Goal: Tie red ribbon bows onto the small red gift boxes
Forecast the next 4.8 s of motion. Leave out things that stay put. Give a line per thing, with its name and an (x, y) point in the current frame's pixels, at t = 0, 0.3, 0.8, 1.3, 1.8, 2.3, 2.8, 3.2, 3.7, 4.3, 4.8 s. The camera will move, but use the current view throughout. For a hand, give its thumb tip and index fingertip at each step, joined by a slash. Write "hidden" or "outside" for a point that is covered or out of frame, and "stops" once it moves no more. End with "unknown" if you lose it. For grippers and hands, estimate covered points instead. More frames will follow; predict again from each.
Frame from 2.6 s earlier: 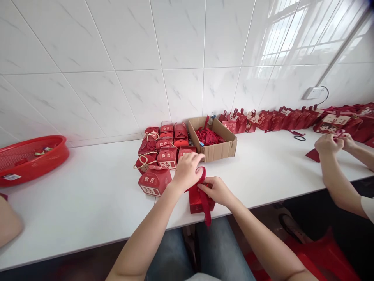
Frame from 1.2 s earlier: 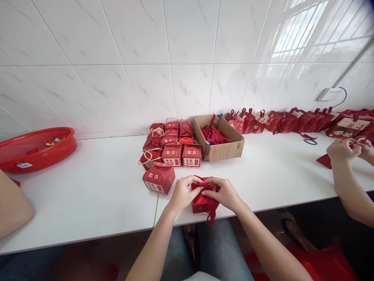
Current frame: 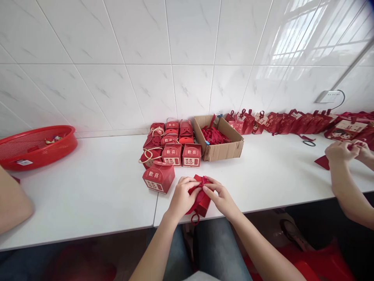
left hand: (198, 187)/(202, 186) (195, 187)/(201, 185) (197, 186)/(201, 185) (196, 187)/(201, 183) (194, 186)/(199, 183) (193, 186)/(199, 186) (200, 186)/(196, 187) (197, 183)/(196, 184) (194, 184)/(194, 179) (196, 187)/(191, 189) (195, 189)/(193, 191)
right hand: (203, 188)/(199, 187) (209, 186)/(206, 179) (212, 185)/(209, 183) (204, 183)/(199, 180) (211, 188)/(198, 189) (210, 189)/(198, 192) (210, 189)/(199, 194) (211, 190)/(198, 194) (206, 189)/(204, 179) (207, 190)/(209, 190) (205, 188)/(209, 194)

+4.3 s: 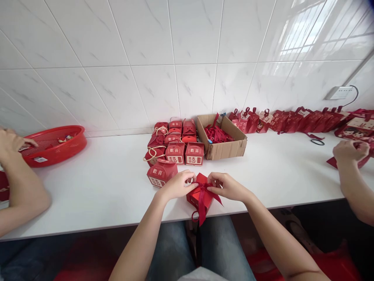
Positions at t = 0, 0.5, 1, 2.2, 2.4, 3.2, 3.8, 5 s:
left hand: (198, 184)/(193, 186) (197, 186)/(195, 188) (196, 184)/(193, 187) (199, 177)/(190, 185) (200, 177)/(191, 185) (208, 185)/(202, 187) (208, 188)/(202, 191) (201, 179)/(194, 188)
right hand: (209, 187)/(211, 188) (207, 186)/(211, 191) (206, 184)/(213, 190) (203, 183)/(218, 186) (205, 180)/(216, 186) (210, 176)/(217, 184) (211, 172)/(219, 180) (210, 179)/(223, 186)

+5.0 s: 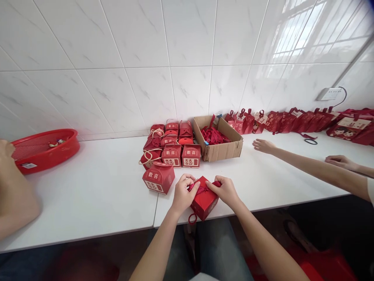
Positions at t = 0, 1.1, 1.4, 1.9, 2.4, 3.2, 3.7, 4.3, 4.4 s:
left hand: (198, 182)/(190, 191) (190, 195)/(181, 207) (190, 200)/(181, 213) (212, 203)/(208, 195) (214, 201)/(218, 200) (193, 197)/(193, 198) (195, 209)/(197, 215) (197, 221)/(199, 214) (192, 221)/(194, 221)
right hand: (207, 182)/(220, 188) (192, 182)/(197, 183) (193, 181)/(196, 183) (195, 185)/(198, 185) (194, 183)/(198, 183) (195, 182)/(198, 181) (194, 182)/(196, 181) (202, 175)/(206, 181) (210, 171)/(212, 179)

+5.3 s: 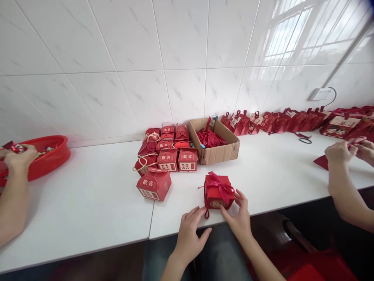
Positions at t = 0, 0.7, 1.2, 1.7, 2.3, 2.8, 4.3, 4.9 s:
red gift box with ribbon bow: (218, 192) (221, 187) (241, 170) (253, 164) (268, 156) (268, 146) hidden (268, 144)

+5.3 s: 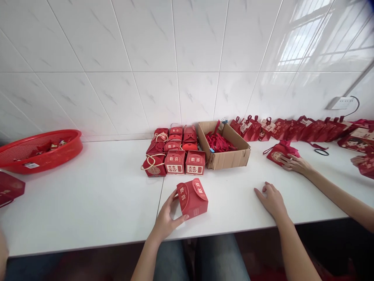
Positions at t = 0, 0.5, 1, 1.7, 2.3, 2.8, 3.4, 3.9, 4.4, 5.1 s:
red gift box with cream characters: (192, 197) (191, 198) (192, 196) (192, 196) (176, 185) (175, 191) (190, 204) (185, 224) (187, 189) (183, 183)
left hand: (186, 214)/(177, 189) (184, 212)/(175, 188) (154, 198)/(155, 192) (155, 197)/(156, 191) (171, 199)/(165, 188) (157, 206)/(150, 193) (160, 205)/(164, 216) (149, 208)/(157, 216) (164, 201)/(165, 205) (162, 202)/(170, 204)
right hand: (257, 190)/(261, 191) (247, 187)/(254, 174) (204, 220)/(204, 224) (199, 218)/(203, 195) (201, 202)/(200, 194) (199, 207)/(194, 196) (205, 195)/(206, 188) (210, 197)/(210, 191) (209, 194)/(212, 184) (206, 188)/(205, 186)

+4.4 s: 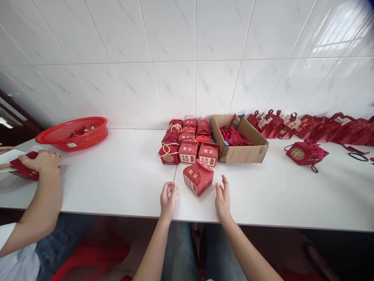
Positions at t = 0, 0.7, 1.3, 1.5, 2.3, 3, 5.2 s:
red gift box with cream characters: (198, 177) (195, 171) (190, 171) (188, 172) (200, 176) (202, 185) (192, 176)
left hand: (177, 185)/(177, 188) (175, 185)/(181, 188) (177, 184)/(182, 186) (175, 184)/(180, 188) (175, 185)/(174, 179) (179, 193)/(181, 195) (183, 191)/(185, 201)
right hand: (219, 184)/(223, 176) (217, 178)/(216, 176) (216, 181)/(210, 186) (213, 181)/(210, 182) (218, 168)/(216, 171) (226, 176)/(222, 177) (206, 157)/(204, 155)

